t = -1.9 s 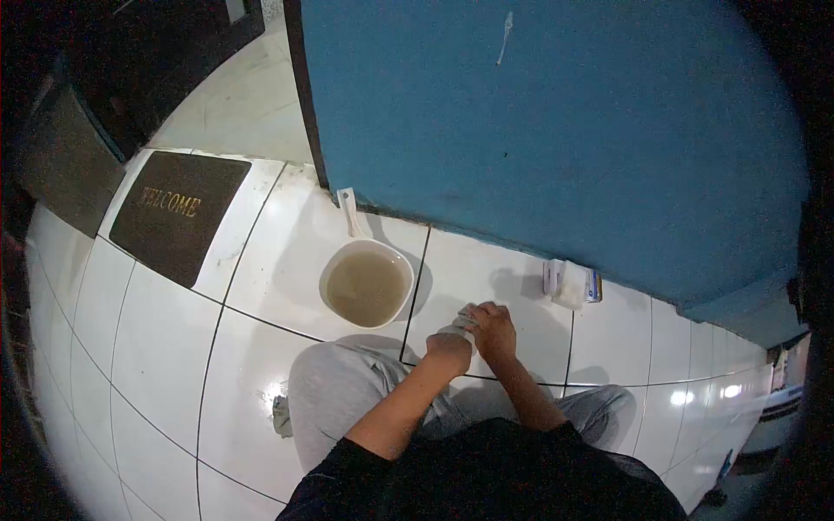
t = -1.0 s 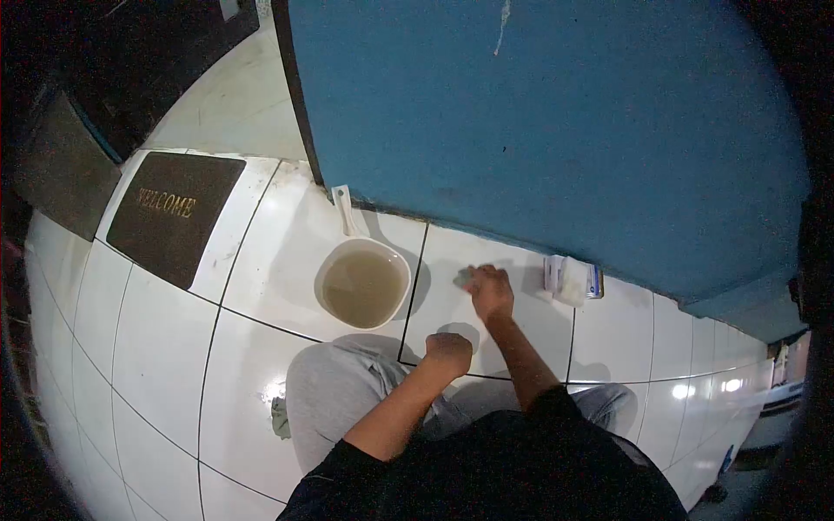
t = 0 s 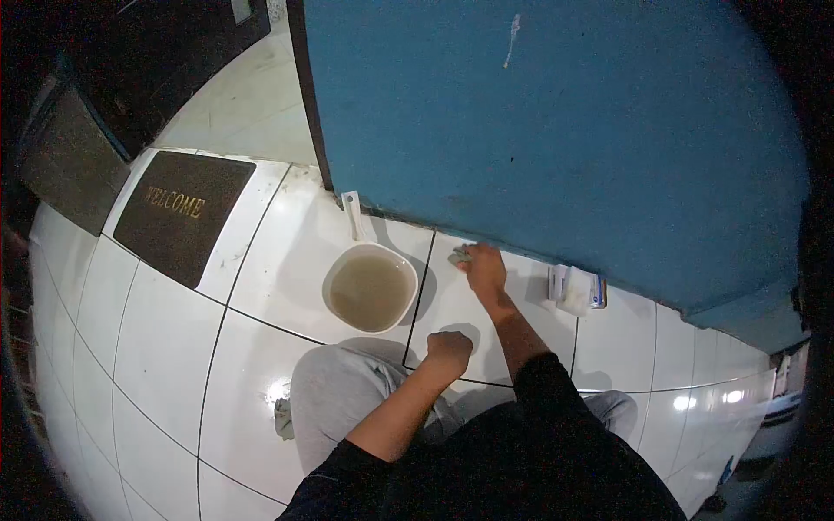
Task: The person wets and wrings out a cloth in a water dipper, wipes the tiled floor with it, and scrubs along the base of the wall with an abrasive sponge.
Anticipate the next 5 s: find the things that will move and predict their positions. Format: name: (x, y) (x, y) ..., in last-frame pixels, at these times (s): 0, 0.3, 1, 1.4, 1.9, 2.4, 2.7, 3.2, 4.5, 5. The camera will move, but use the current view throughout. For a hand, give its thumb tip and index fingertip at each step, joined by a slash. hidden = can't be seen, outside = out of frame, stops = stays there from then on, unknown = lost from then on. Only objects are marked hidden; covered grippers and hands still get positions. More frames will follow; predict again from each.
small grey-green cleaning cloth: (461, 257) (450, 318) (447, 312) (446, 245) (436, 262) (433, 298) (435, 241) (439, 304) (458, 251) (463, 256)
right hand: (464, 263)/(466, 247) (452, 322)/(450, 307) (454, 320)/(446, 302) (451, 251)/(451, 238) (439, 271)/(439, 254) (440, 308)/(433, 289) (438, 249)/(437, 237) (450, 314)/(440, 298) (461, 258)/(459, 244) (465, 262)/(467, 248)

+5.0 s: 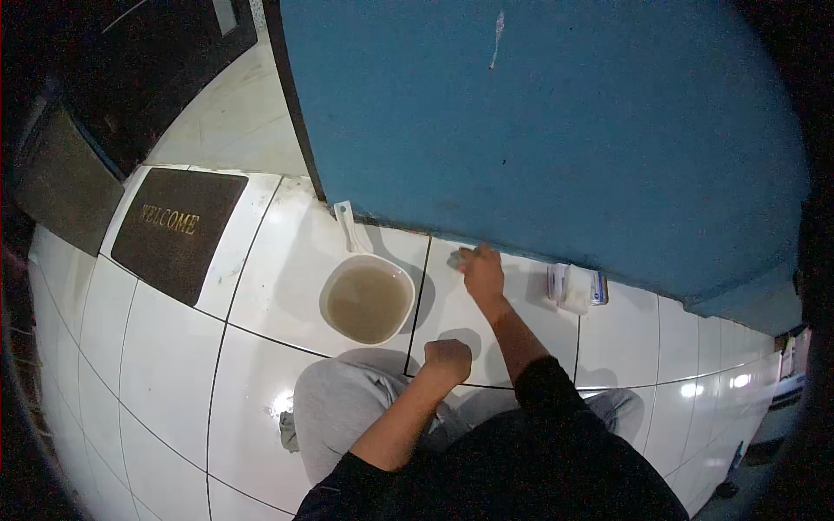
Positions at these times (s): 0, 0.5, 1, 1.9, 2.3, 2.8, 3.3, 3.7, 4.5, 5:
small grey-green cleaning cloth: (460, 260) (463, 309) (462, 255) (457, 300) (454, 250) (449, 292) (448, 278) (447, 250) (428, 239) (431, 274)
right hand: (463, 267)/(464, 252) (468, 320)/(466, 301) (464, 262)/(467, 248) (460, 311)/(457, 292) (458, 259)/(456, 244) (455, 301)/(451, 285) (456, 285)/(451, 268) (449, 255)/(448, 240) (431, 249)/(430, 233) (435, 281)/(431, 265)

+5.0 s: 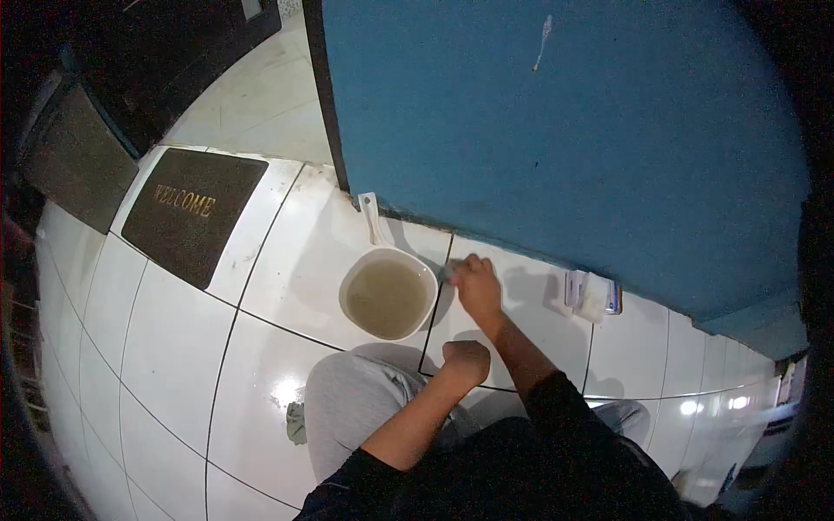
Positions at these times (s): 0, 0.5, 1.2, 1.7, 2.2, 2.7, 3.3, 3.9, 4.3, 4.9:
small grey-green cleaning cloth: (452, 272) (455, 283) (463, 273) (467, 241) (473, 284) (481, 303) (490, 273) (490, 250) (483, 292) (479, 306)
right hand: (456, 280)/(453, 262) (457, 294)/(457, 280) (470, 282)/(465, 266) (470, 249)/(472, 235) (483, 293)/(476, 278) (485, 311)/(486, 293) (496, 280)/(495, 268) (495, 254)/(494, 242) (490, 300)/(486, 287) (488, 314)/(483, 300)

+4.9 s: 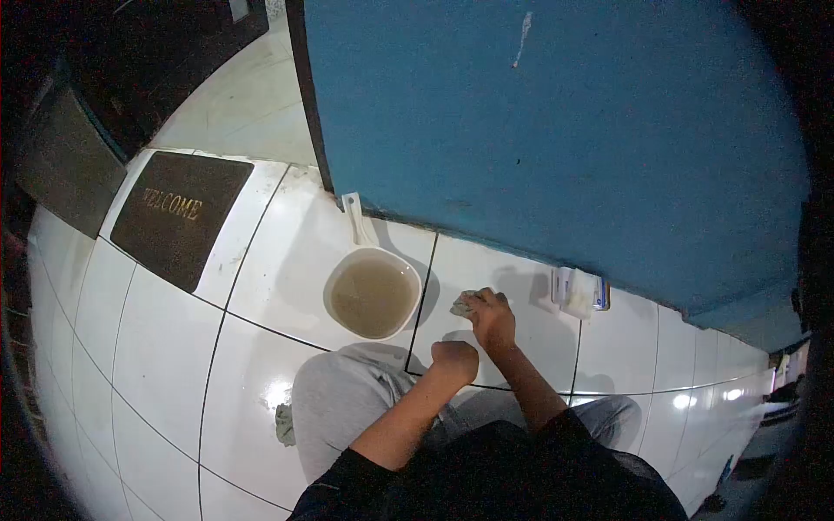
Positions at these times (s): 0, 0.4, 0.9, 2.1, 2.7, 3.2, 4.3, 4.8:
small grey-green cleaning cloth: (464, 305) (463, 250) (454, 262) (486, 326) (500, 279) (500, 270) (496, 318) (510, 259)
right hand: (473, 312)/(469, 298) (469, 255)/(469, 242) (458, 268)/(454, 254) (494, 331)/(489, 319) (503, 285)/(499, 275) (504, 276)/(502, 262) (503, 328)/(497, 314) (514, 261)/(513, 253)

